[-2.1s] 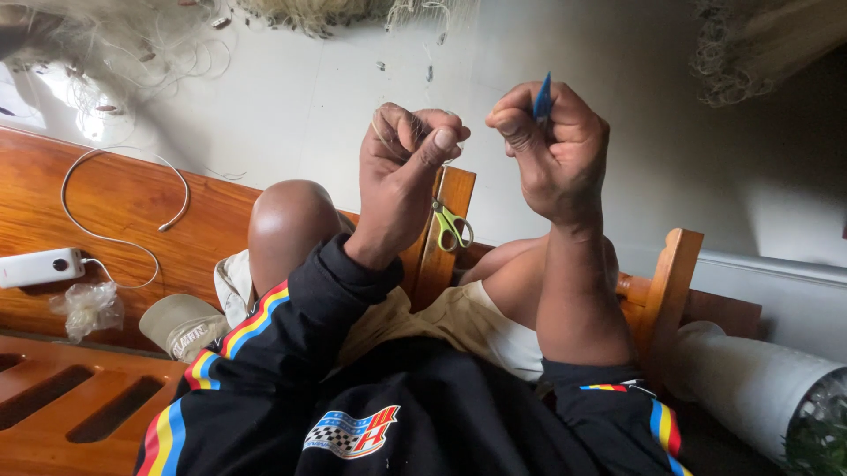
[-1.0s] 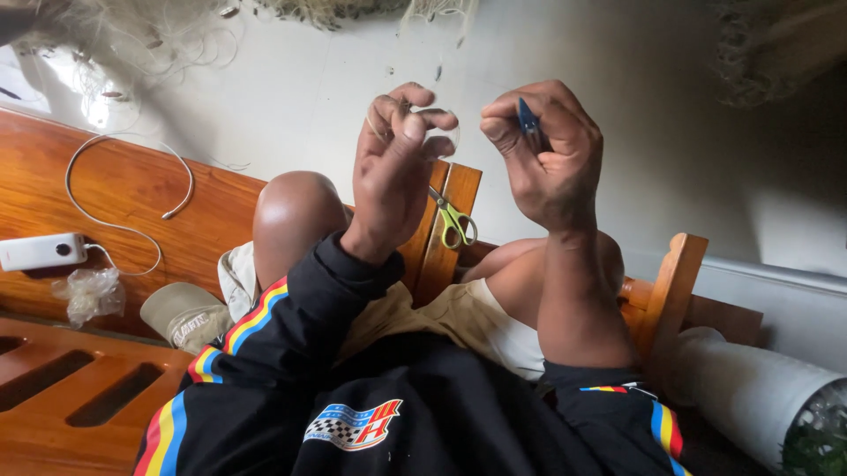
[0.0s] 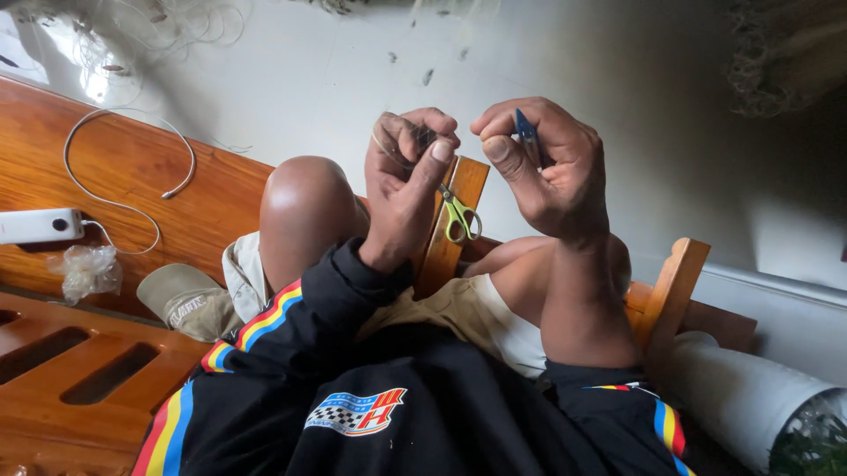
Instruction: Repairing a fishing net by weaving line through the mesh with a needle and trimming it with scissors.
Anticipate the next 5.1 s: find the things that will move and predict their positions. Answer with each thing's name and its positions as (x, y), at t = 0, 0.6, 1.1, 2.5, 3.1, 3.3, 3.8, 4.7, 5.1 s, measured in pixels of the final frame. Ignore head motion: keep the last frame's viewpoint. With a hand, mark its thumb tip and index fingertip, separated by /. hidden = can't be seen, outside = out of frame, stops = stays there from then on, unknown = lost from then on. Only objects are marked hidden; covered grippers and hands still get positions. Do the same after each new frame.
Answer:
blue netting needle: (527, 135) (518, 131) (515, 142) (519, 145) (488, 158) (479, 159) (471, 147) (472, 152) (472, 154)
clear fishing net with weights: (431, 69) (426, 86) (425, 93) (431, 95) (417, 84) (416, 80) (407, 75) (398, 49) (411, 61)
left hand: (444, 145)/(411, 155) (448, 150)/(413, 162) (455, 155)/(417, 163) (457, 159)/(419, 169) (441, 148)/(399, 161) (445, 158)/(396, 166) (452, 154)/(406, 164) (432, 115)/(382, 129) (451, 141)/(398, 148)
right hand: (489, 135)/(486, 140) (482, 135)/(477, 143) (478, 149)/(474, 156) (475, 151)/(477, 158) (502, 155)/(484, 148) (490, 152)/(477, 162) (497, 136)/(488, 132) (448, 237)/(434, 236) (480, 160)/(489, 149)

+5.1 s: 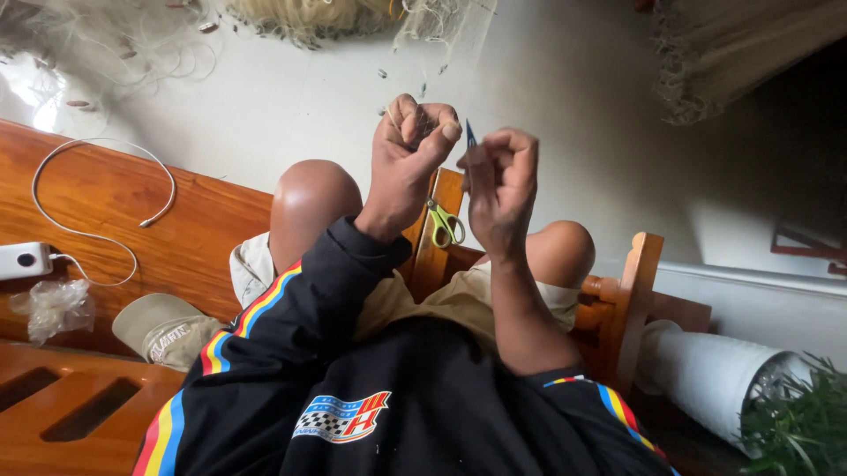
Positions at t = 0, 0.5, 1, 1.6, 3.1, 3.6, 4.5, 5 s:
blue netting needle: (472, 145) (632, 254) (484, 218) (484, 211) (449, 152) (463, 156) (626, 146) (546, 191)
clear fishing net with weights: (426, 63) (440, 89) (442, 97) (432, 97) (401, 94) (397, 95) (406, 95) (408, 100)
left hand: (460, 129)/(414, 139) (458, 146)/(417, 155) (460, 146)/(418, 155) (438, 149)/(405, 161) (413, 140)/(397, 158) (415, 143)/(393, 167) (417, 137)/(399, 161) (409, 138)/(388, 156)
right hand: (480, 149)/(486, 140) (630, 263)/(620, 241) (470, 225)/(455, 244) (471, 207)/(471, 232) (453, 146)/(450, 143) (466, 152)/(478, 140) (610, 161)/(611, 126) (523, 201)/(536, 187)

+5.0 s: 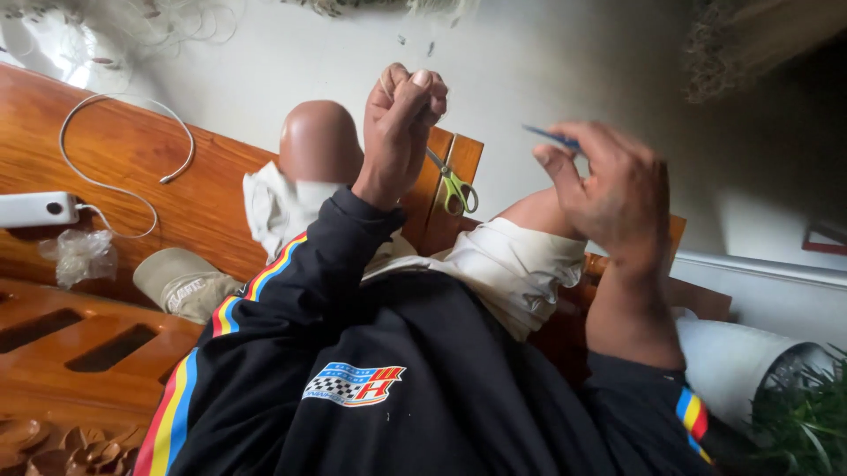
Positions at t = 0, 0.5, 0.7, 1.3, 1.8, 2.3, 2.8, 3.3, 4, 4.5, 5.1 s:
blue netting needle: (562, 139) (515, 250) (498, 270) (506, 193) (514, 119) (499, 143) (543, 289) (493, 255) (485, 112) (487, 119) (725, 130)
clear fishing net with weights: (423, 37) (434, 55) (441, 60) (436, 65) (462, 80) (479, 64) (482, 53) (430, 61) (424, 81) (429, 85) (437, 84)
left hand: (424, 78)/(402, 98) (453, 98)/(408, 113) (462, 98)/(412, 118) (416, 107)/(418, 121) (471, 149)/(431, 153) (500, 156)/(459, 143) (502, 132)/(466, 136) (473, 133)/(430, 137) (435, 123)/(430, 148) (440, 126)/(450, 159) (465, 145)/(426, 149)
right hand: (537, 148)/(553, 136) (499, 246)/(489, 231) (471, 256)/(457, 251) (571, 177)/(575, 147) (525, 108)/(525, 97) (497, 160)/(510, 115) (528, 293)/(513, 264) (467, 258)/(463, 238) (490, 105)/(501, 96) (490, 111)/(507, 111) (690, 148)/(656, 130)

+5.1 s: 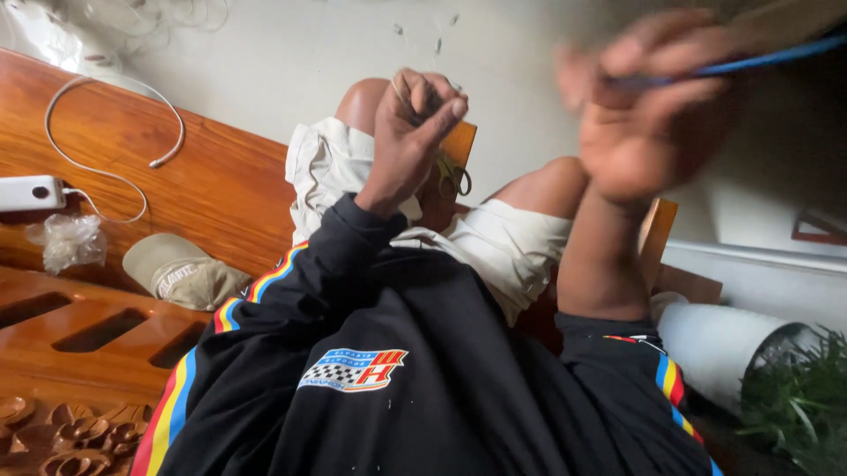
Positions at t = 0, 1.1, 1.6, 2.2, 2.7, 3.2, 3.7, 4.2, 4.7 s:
blue netting needle: (721, 67) (561, 35) (553, 43) (490, 192) (482, 92) (507, 94) (506, 100) (480, 94) (458, 85)
clear fishing net with weights: (430, 42) (433, 61) (430, 65) (428, 58) (428, 48) (438, 48) (428, 48) (427, 44) (444, 38)
left hand: (459, 108)/(420, 112) (460, 117)/(421, 120) (458, 122)/(421, 124) (464, 118)/(417, 107) (420, 74)/(424, 99) (427, 75)/(430, 109) (425, 77)/(423, 108) (436, 73)/(437, 106) (446, 77)/(437, 97)
right hand: (686, 88)/(652, 74) (520, 21)/(546, 55) (511, 28)/(536, 62) (463, 220)/(443, 181) (496, 85)/(497, 69) (491, 85)/(495, 85) (493, 93)/(498, 94) (493, 88)/(493, 75) (455, 85)/(453, 68)

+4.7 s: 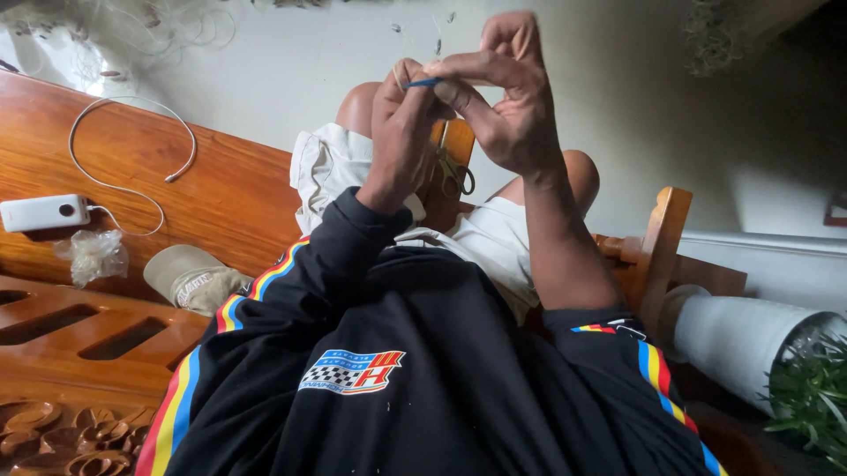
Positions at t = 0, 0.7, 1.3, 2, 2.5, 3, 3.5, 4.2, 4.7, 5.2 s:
blue netting needle: (443, 82) (553, 76) (425, 227) (512, 203) (500, 201) (469, 53) (472, 74) (461, 79) (500, 46) (511, 50)
clear fishing net with weights: (429, 37) (404, 49) (422, 60) (393, 33) (403, 30) (398, 15) (420, 31) (428, 23) (436, 13) (425, 23)
left hand: (433, 76)/(426, 96) (402, 70)/(396, 87) (441, 95)/(401, 115) (391, 73)/(404, 82) (435, 87)/(419, 94) (403, 44)/(399, 75) (421, 61)/(422, 92) (448, 63)/(442, 82) (431, 39)/(434, 51) (429, 56)/(429, 69)
right hand: (441, 83)/(437, 65) (526, 89)/(551, 77) (436, 220)/(425, 213) (486, 191)/(476, 183) (472, 216)/(462, 177) (483, 38)/(481, 24) (474, 60)/(482, 68) (438, 101)/(459, 51) (508, 33)/outside (504, 34)/outside

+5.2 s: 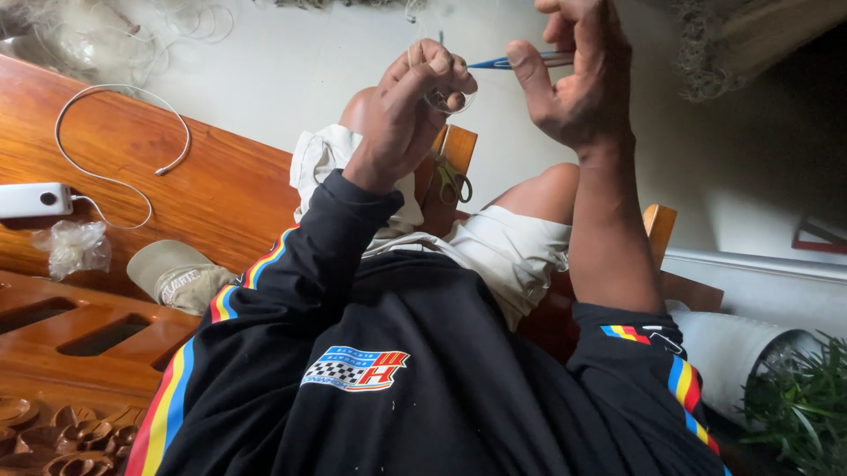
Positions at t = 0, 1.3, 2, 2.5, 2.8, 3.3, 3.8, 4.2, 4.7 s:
blue netting needle: (523, 61) (565, 123) (490, 222) (567, 194) (481, 207) (446, 100) (438, 122) (438, 120) (424, 114)
green-handled scissors: (451, 180) (451, 180) (451, 180) (451, 180) (451, 180) hidden hidden hidden (489, 124)
clear fishing net with weights: (442, 29) (441, 44) (438, 51) (429, 47) (430, 42) (446, 42) (433, 30) (449, 23) (435, 20)
left hand: (443, 62)/(442, 74) (434, 78)/(435, 89) (453, 79)/(428, 96) (463, 106)/(434, 97) (464, 121)/(433, 97) (455, 101)/(473, 105) (406, 57)/(420, 87) (408, 63)/(429, 89) (384, 61)/(412, 84)
right hand: (518, 45)/(542, 12) (542, 127)/(548, 116) (468, 211)/(456, 209) (535, 182)/(516, 179) (469, 222)/(444, 201) (479, 136)/(499, 106) (462, 182)/(457, 167) (458, 188)/(455, 166) (474, 150)/(495, 123)

